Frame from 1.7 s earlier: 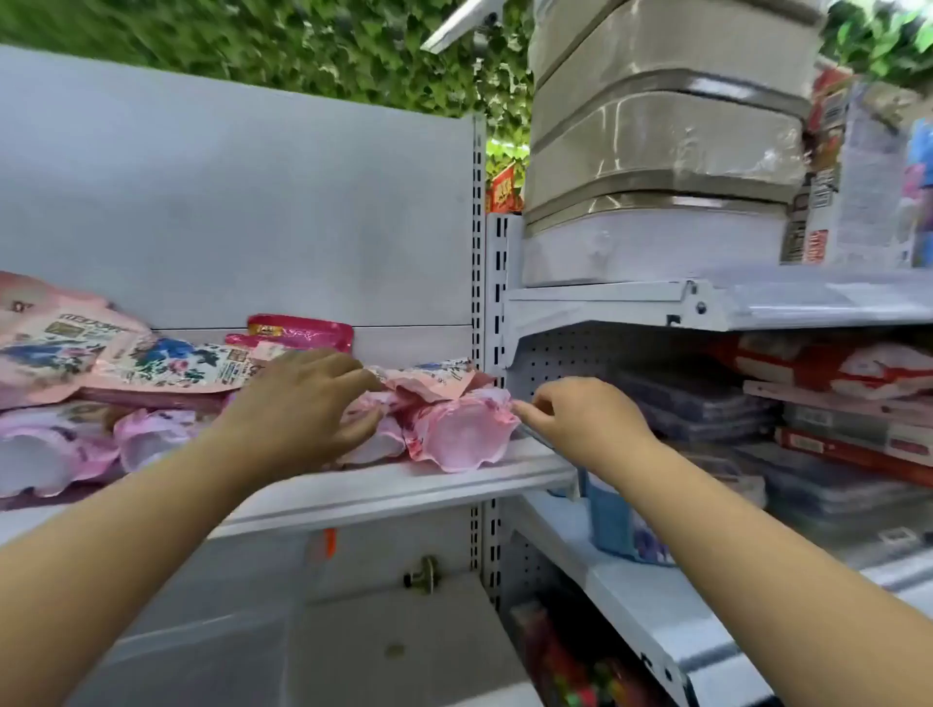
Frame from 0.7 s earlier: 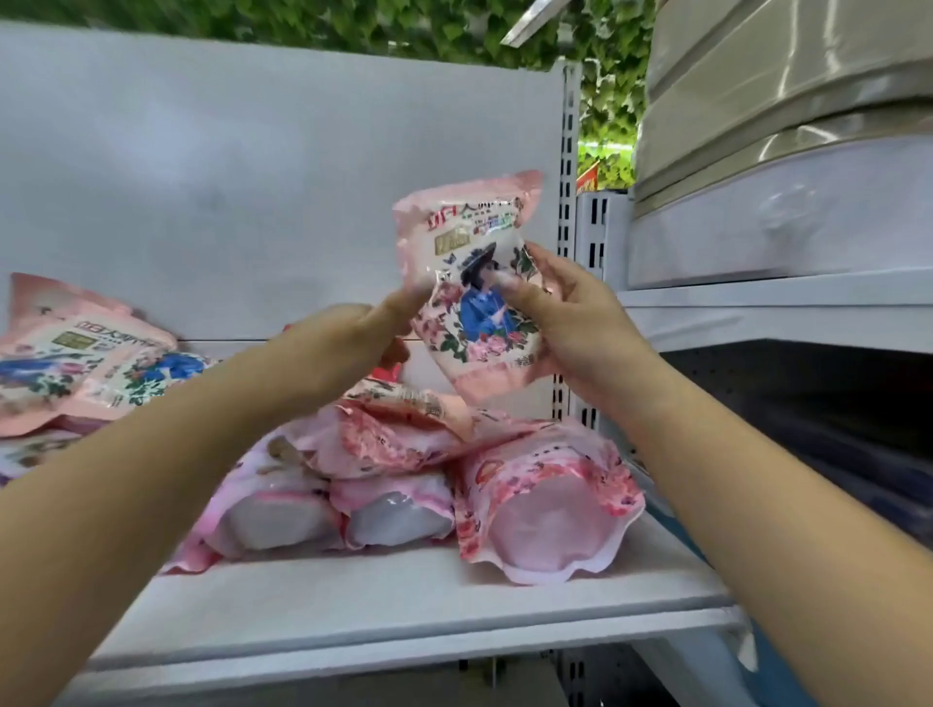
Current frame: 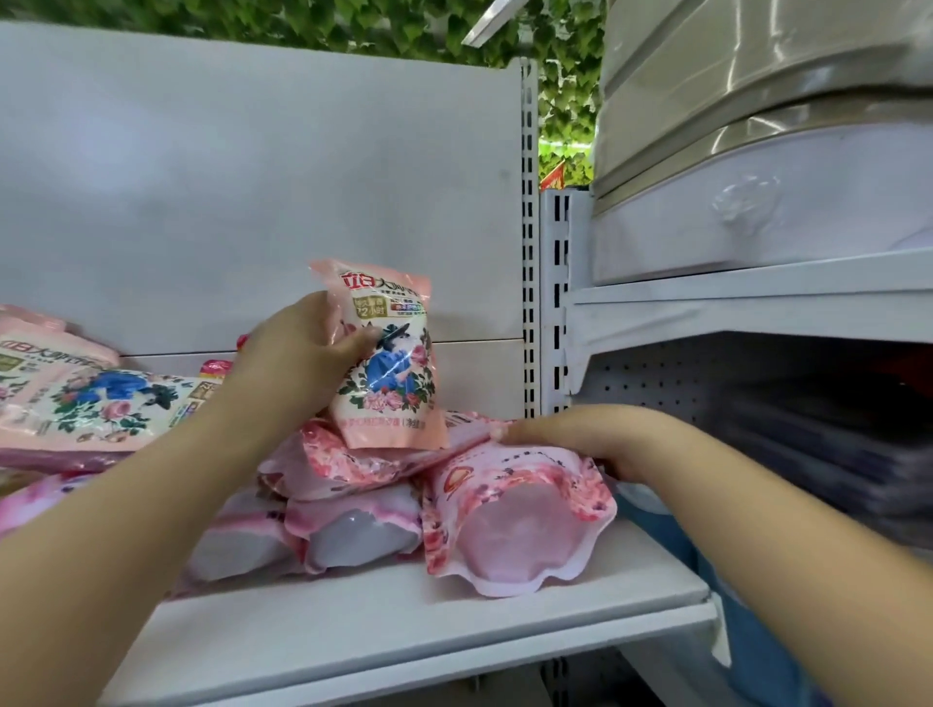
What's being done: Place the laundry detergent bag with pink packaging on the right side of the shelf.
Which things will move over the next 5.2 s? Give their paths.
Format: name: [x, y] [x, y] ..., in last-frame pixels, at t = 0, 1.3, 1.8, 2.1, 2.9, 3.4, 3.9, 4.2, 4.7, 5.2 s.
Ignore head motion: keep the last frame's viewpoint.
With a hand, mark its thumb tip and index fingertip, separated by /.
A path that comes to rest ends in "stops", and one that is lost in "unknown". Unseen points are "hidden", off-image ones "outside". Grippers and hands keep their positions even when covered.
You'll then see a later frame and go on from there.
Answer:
small peach floral detergent pouch: [383, 357] [216, 363] stops
pink perfumed laundry detergent bag: [513, 510] [498, 457] [501, 308] [454, 326] [463, 365] [367, 348] [364, 354] [368, 357] [371, 357] [408, 350]
pink perfumed laundry detergent bag: hidden hidden [521, 476] [521, 476] [521, 476] [524, 463] [490, 304] [476, 355] [480, 356] [444, 369]
pink perfumed laundry detergent bag: [357, 459] [316, 434] [362, 468] [362, 468] [362, 468] [362, 468] [362, 468] hidden hidden hidden
left hand: [380, 319]/[348, 327] [334, 448]/[323, 394] [427, 361]/[399, 378] [480, 352]/[453, 333] [482, 390]/[467, 366] [391, 337]/[344, 315] [380, 347]/[342, 316] [392, 344]/[347, 315] [400, 345]/[353, 317] [426, 333]/[385, 308]
right hand: [485, 434]/[516, 463] [475, 374]/[482, 369] [515, 234]/[526, 216] [480, 265]/[498, 250] [473, 305]/[496, 304] [519, 426]/[523, 434] [484, 321]/[483, 308] [473, 339]/[482, 336] [485, 331]/[494, 338] [413, 299]/[427, 316]

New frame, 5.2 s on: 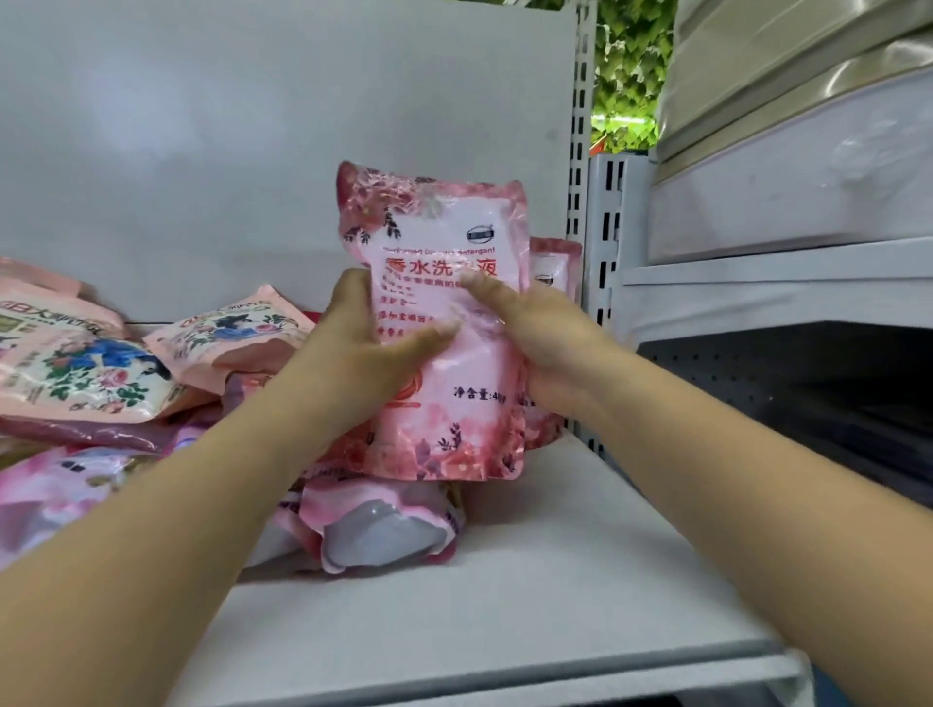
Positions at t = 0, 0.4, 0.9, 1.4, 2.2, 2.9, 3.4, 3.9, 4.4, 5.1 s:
small peach detergent pouch with printed back label: [382, 390] [382, 390] [382, 390] [382, 390] [459, 402] [565, 400] [528, 387] [515, 395] [482, 395] [482, 395]
pink perfumed laundry detergent bag: [437, 328] [561, 340] [575, 351] [529, 343] [450, 336] stops
pink perfumed laundry detergent bag: hidden [455, 437] [381, 418] [416, 439] [374, 513] [357, 428] [339, 385] [303, 300] [341, 320] [540, 307]
left hand: [459, 310]/[413, 279] [479, 462]/[464, 402] [394, 381]/[406, 368] [442, 446]/[398, 405] [444, 311]/[459, 321] [463, 422]/[402, 418] unknown
right hand: [444, 270]/[459, 291] [580, 292]/[587, 268] [605, 300]/[610, 301] [539, 320]/[575, 309] [577, 429]/[466, 375] [552, 453]/[560, 442] [515, 411]/[533, 377] [478, 361]/[537, 290] [562, 368]/[605, 315] [533, 310]/[602, 250]

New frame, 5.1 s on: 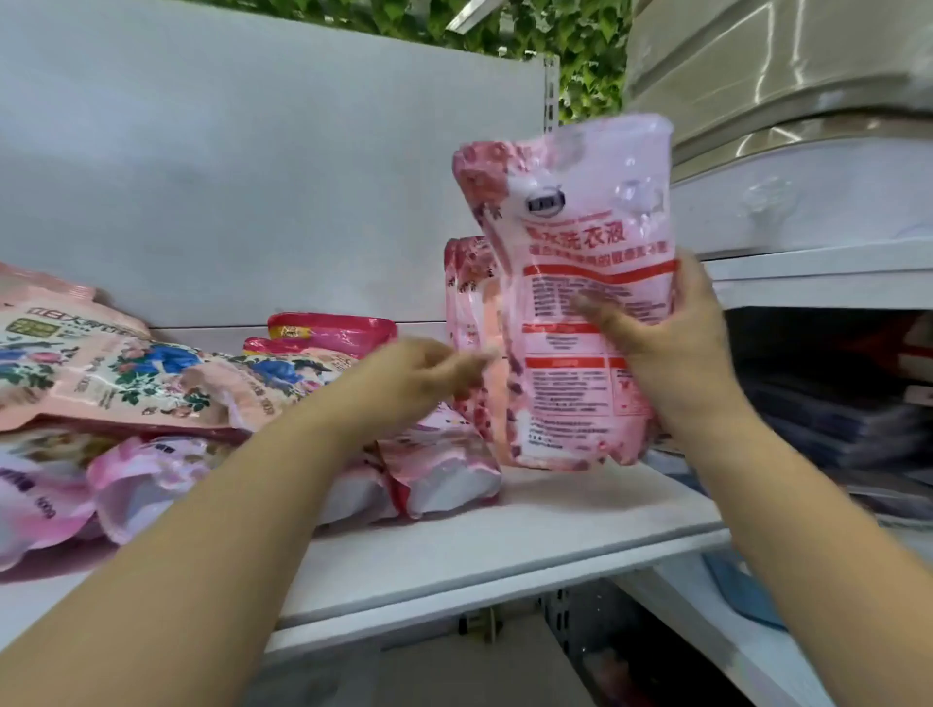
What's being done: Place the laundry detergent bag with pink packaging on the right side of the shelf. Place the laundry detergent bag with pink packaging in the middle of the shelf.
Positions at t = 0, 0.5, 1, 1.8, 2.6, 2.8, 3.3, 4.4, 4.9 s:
small peach floral detergent pouch: [284, 382] [284, 382] [284, 382] [331, 390] [622, 338] [628, 386] [611, 386] stops
pink perfumed laundry detergent bag: [576, 299] [574, 349] [573, 347] [564, 258] stops
magenta-topped baby detergent bag: [440, 464] [440, 464] [440, 464] [440, 464] [440, 464] [440, 464] [440, 464] [380, 456] [294, 446]
left hand: [511, 351]/[494, 391] [509, 492]/[513, 442] [506, 493]/[474, 413] [339, 419]/[287, 382] [405, 597]/[366, 560] [405, 594]/[364, 563] [399, 608]/[363, 564] [251, 498]/[297, 408] [139, 506]/[192, 415]
right hand: [567, 302]/[607, 259] [573, 342]/[622, 304] [570, 365]/[619, 327] [445, 497]/[431, 433] [635, 262]/[648, 309] [650, 330]/[679, 387] [658, 341]/[704, 342] [337, 419]/[340, 431] [254, 417]/[224, 396]

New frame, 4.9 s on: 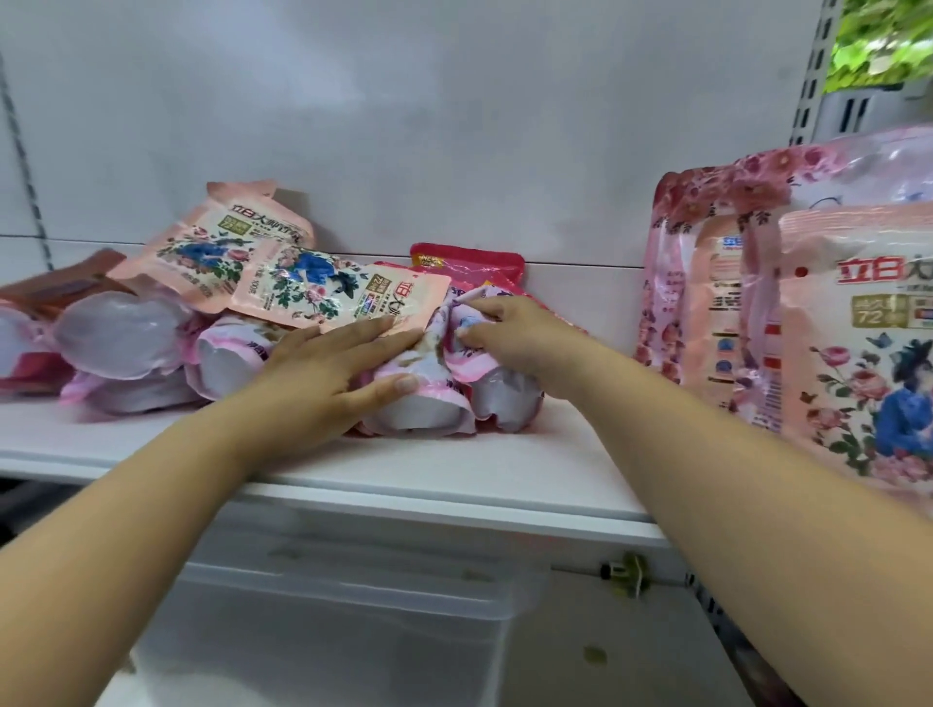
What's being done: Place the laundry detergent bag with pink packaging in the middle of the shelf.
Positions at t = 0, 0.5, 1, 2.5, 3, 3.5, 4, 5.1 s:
magenta-topped baby detergent bag: [496, 364] [510, 221] [478, 258] [514, 259] [462, 234] [521, 269] [584, 278] [592, 190]
small peach floral detergent pouch: [335, 292] [335, 292] [335, 292] [335, 292] [335, 292] [335, 292] [335, 292] [348, 308]
left hand: [408, 381]/[427, 323] [452, 157]/[502, 240] [481, 195]/[483, 237] [498, 187]/[520, 245] [417, 177]/[415, 189] [505, 192]/[505, 226] [542, 250]/[544, 266] [426, 285]/[376, 308]
right hand: [462, 335]/[439, 314] [490, 246]/[486, 218] [468, 263]/[529, 242] [534, 211]/[529, 261] [516, 220]/[524, 275] [517, 303]/[532, 280] [587, 279]/[607, 272] [425, 312]/[445, 340]

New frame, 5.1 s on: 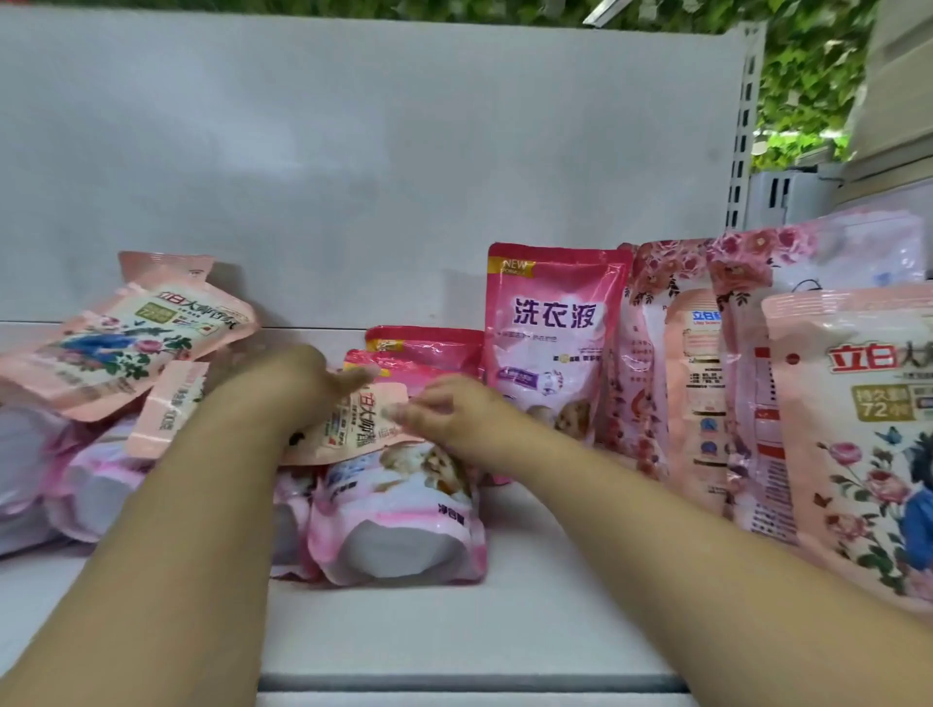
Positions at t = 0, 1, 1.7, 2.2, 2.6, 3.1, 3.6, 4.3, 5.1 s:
magenta-topped baby detergent bag: [397, 503] [397, 503] [397, 503] [397, 503] [397, 503] [422, 443] [443, 383] [570, 388] [607, 376]
small peach floral detergent pouch: [277, 415] [470, 309] [547, 337] [566, 395] stops
left hand: [377, 365]/[318, 391] [441, 299]/[434, 314] [489, 361]/[483, 370] [465, 420]/[407, 371] [427, 366]/[367, 334] [403, 324]/[376, 288] [369, 248]/[388, 275] [545, 353]/[550, 397] [439, 644]/[435, 601]
right hand: [377, 400]/[401, 428] [529, 231]/[520, 242] [529, 297]/[548, 290] [564, 313]/[603, 320] [508, 287]/[554, 236] [422, 388]/[451, 445] [455, 325]/[463, 321] [531, 358]/[587, 330] [592, 421]/[625, 418]

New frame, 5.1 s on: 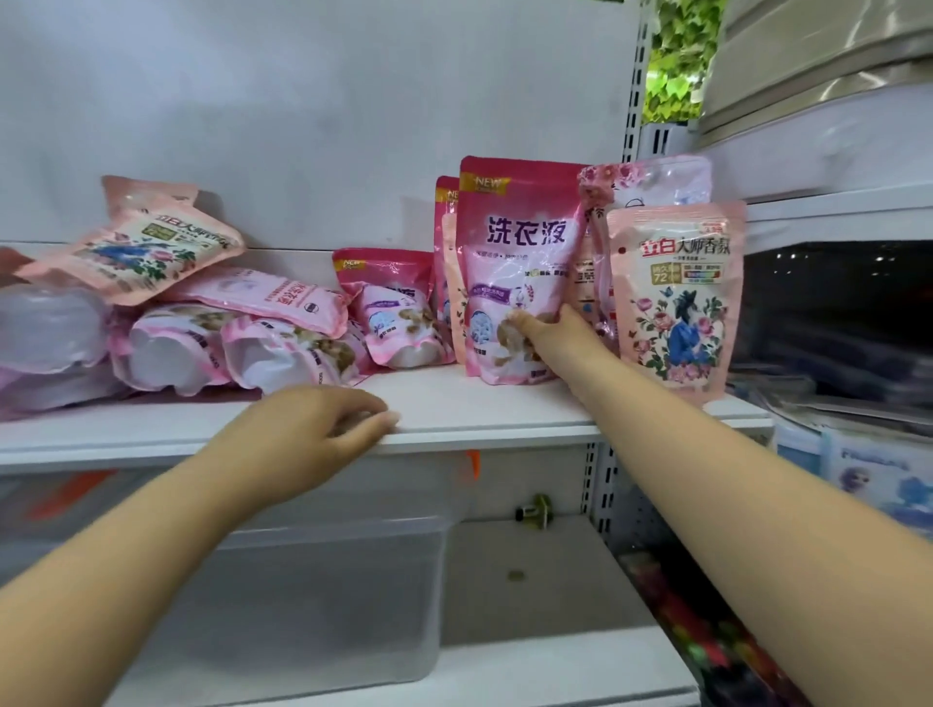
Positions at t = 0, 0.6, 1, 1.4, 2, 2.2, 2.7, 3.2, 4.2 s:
pink perfumed laundry detergent bag: [262, 299] [262, 299] [264, 295] [284, 285] [397, 313] [469, 262] [533, 281] [543, 275] [533, 276]
left hand: [407, 411]/[402, 407] [190, 408]/[198, 412] [183, 400]/[178, 445] [178, 398]/[168, 441] [377, 307]/[414, 315] [445, 258]/[438, 279] [546, 329]/[516, 318] [549, 328]/[488, 321] [312, 309]/[326, 316]
right hand: [507, 304]/[533, 308] [330, 328]/[366, 329] [268, 311]/[319, 328] [325, 278]/[355, 251] [427, 113]/[426, 105] [526, 93]/[492, 138] [557, 277]/[546, 279] [553, 287]/[544, 283] [342, 291]/[395, 300]

